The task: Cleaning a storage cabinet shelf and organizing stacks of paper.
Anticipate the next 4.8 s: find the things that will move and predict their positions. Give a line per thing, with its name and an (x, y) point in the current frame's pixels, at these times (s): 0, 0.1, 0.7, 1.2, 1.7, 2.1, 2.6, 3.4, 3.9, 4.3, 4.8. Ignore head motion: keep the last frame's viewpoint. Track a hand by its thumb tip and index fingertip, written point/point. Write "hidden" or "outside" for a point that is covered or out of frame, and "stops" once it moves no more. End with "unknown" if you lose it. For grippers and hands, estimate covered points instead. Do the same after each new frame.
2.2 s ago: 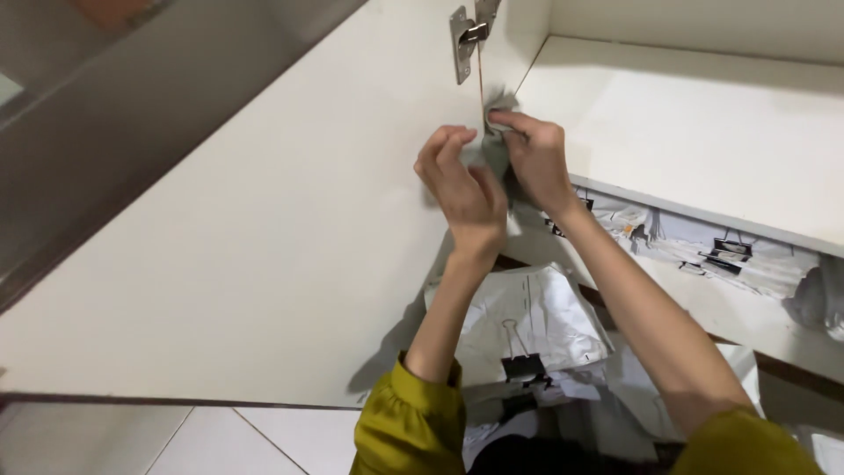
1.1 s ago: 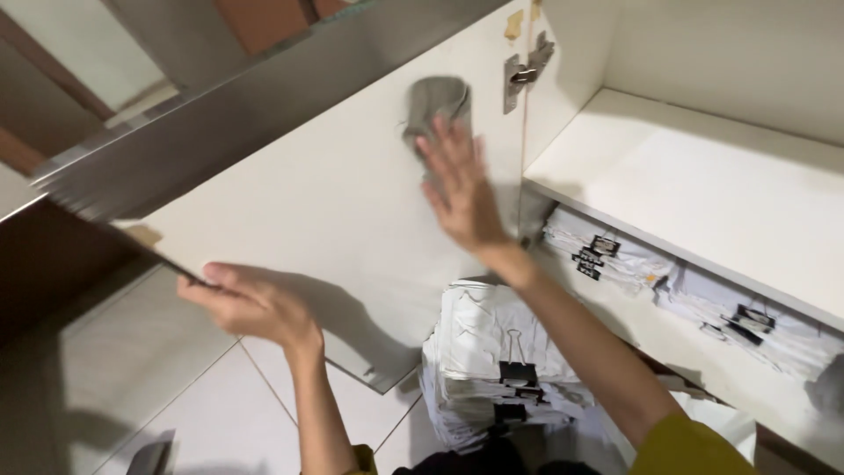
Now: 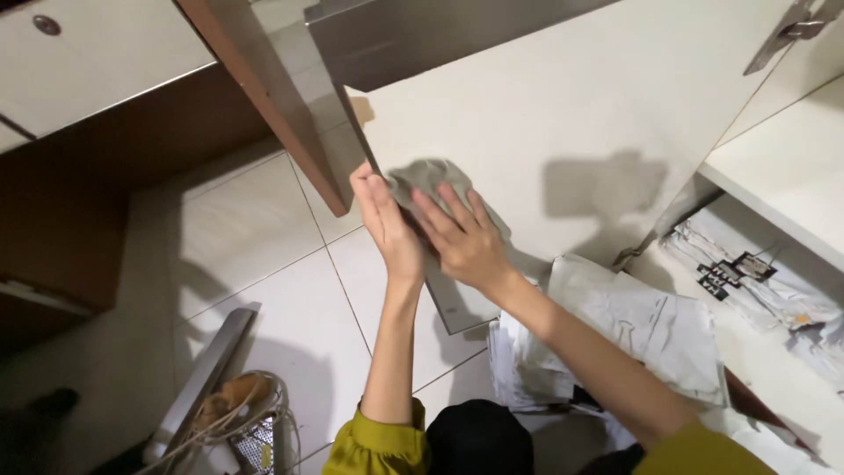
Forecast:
grey cleaning cloth: (435, 191) (435, 183) (454, 209) (465, 212) (519, 187) (594, 145) (637, 144) (661, 164) (640, 188) (548, 237) (473, 282)
left hand: (369, 187)/(374, 162) (374, 180)/(389, 168) (377, 180)/(385, 169) (371, 182)/(377, 173) (383, 188)/(388, 176) (380, 191)/(384, 179) (438, 198)/(417, 165) (440, 202)/(423, 174) (447, 205)/(431, 182) (434, 253)/(422, 237) (412, 264)/(438, 241)
right hand: (429, 220)/(416, 197) (437, 219)/(414, 196) (436, 246)/(431, 220) (442, 251)/(439, 225) (483, 216)/(499, 188) (581, 154)/(619, 124) (641, 131)/(687, 107) (667, 149)/(702, 141) (648, 172)/(678, 161) (523, 239)/(564, 217) (455, 303)/(455, 288)

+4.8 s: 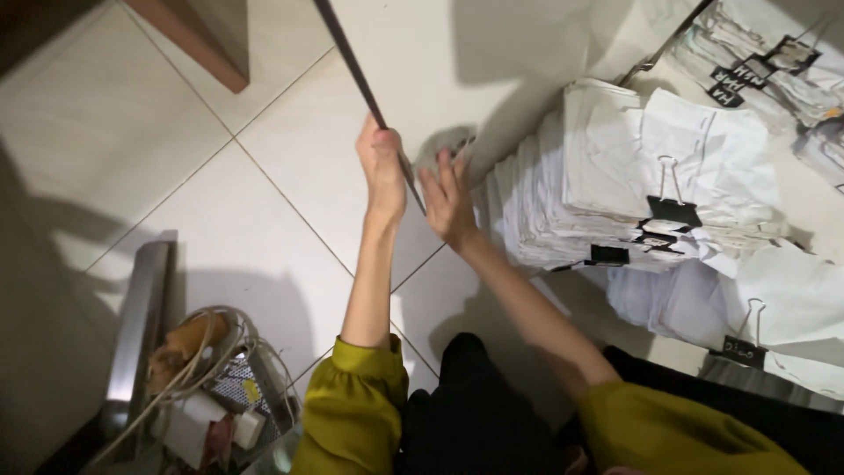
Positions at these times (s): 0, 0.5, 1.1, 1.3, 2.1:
grey cleaning cloth: (448, 152) (433, 138) (494, 99) (488, 114) outside
left hand: (379, 139)/(399, 102) (377, 133)/(399, 106) (386, 148)/(397, 118) (385, 146)/(393, 113) (585, 82)/(612, 63)
right hand: (430, 184)/(429, 165) (409, 166)/(412, 151) (458, 128)/(487, 92) (454, 138)/(487, 104) outside

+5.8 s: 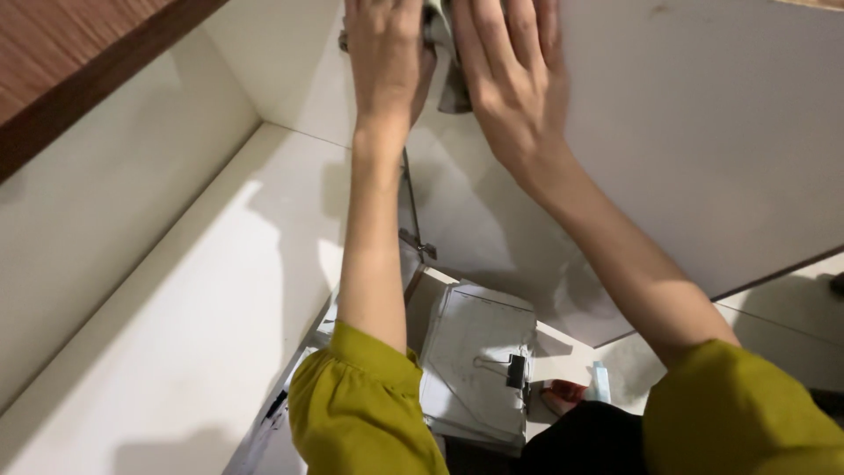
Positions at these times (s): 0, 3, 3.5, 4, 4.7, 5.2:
grey cleaning cloth: (451, 59) (617, 225) (600, 228) (574, 211) (476, 233) (422, 234)
right hand: (485, 47)/outside (611, 234)/(606, 218) (603, 235)/(595, 216) (570, 234)/(562, 216) (485, 251)/(468, 234) (433, 252)/(419, 233)

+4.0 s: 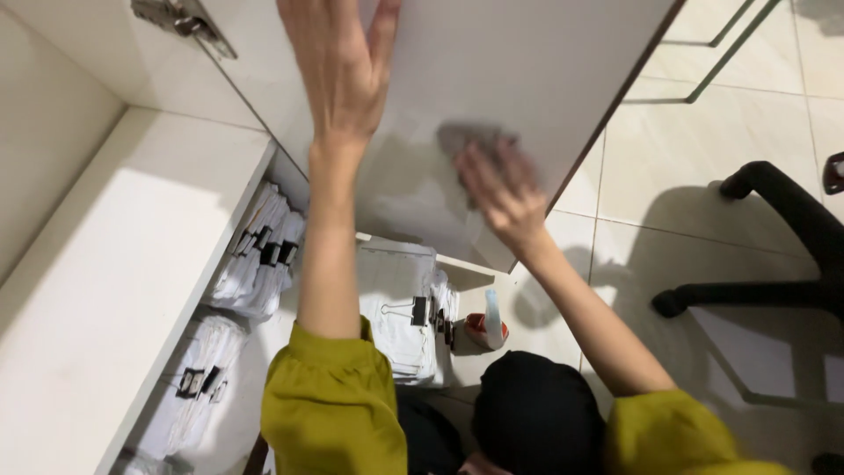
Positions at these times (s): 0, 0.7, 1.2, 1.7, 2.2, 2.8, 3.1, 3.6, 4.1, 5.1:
grey cleaning cloth: (477, 148) (398, 186) (348, 195) (353, 191) (425, 169) (452, 199) (435, 146) (480, 143) (507, 110) (479, 210)
right hand: (478, 171)/(467, 154) (408, 203)/(388, 188) (360, 212)/(342, 196) (369, 210)/(353, 198) (441, 190)/(419, 177) (469, 202)/(449, 193) (443, 175)/(425, 154) (464, 155)/(454, 143) (483, 119)/(480, 100) (492, 211)/(468, 206)

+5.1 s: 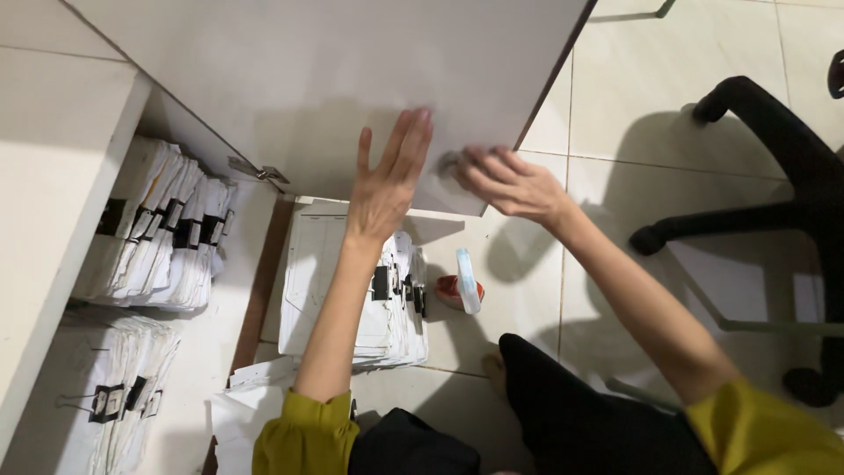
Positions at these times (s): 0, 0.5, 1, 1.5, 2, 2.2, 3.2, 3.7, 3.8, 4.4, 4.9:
grey cleaning cloth: (464, 168) (456, 194) (449, 200) (426, 187) (453, 212) (455, 225) (466, 244) stops
red spray bottle: (460, 288) (460, 288) (460, 288) (460, 288) (460, 288) (460, 288) (479, 256) (556, 229) (571, 226) (581, 208) (521, 253)
left hand: (402, 165)/(424, 123) (387, 174)/(419, 132) (377, 177)/(398, 140) (383, 175)/(398, 138) (387, 198)/(395, 173) (396, 205)/(393, 190) (491, 284)/(473, 248) (569, 255)/(558, 231) (574, 250)/(560, 225) (518, 228)/(514, 199) (382, 264)/(353, 238)
right hand: (480, 169)/(454, 164) (474, 205)/(445, 194) (464, 212)/(438, 200) (446, 201)/(416, 185) (466, 232)/(449, 221) (475, 252)/(448, 238) (471, 241)/(488, 223) (541, 221)/(542, 232) (553, 215)/(564, 230) (557, 189)/(549, 187) (414, 247)/(402, 244)

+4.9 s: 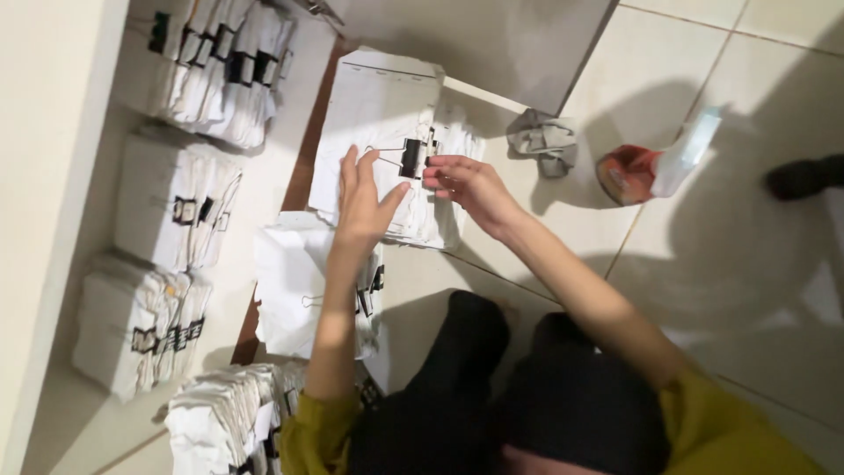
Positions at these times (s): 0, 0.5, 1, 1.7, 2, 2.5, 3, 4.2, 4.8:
paper bundle with black binder clip: (376, 142) (376, 142) (363, 182) (384, 170) stops
left hand: (406, 185)/(376, 151) (398, 185)/(372, 157) (387, 179)/(379, 185) (394, 156)/(381, 175) (393, 157)/(383, 175) (391, 167)/(379, 176) (431, 188)/(416, 181) (424, 218)/(373, 188) (425, 221)/(371, 188)
right hand: (446, 169)/(432, 164) (428, 159)/(424, 148) (422, 177)/(425, 189) (417, 149)/(396, 162) (426, 172)/(422, 185) (425, 168)/(442, 210) (417, 173)/(441, 215) (429, 189)/(460, 222) (430, 196)/(460, 226)

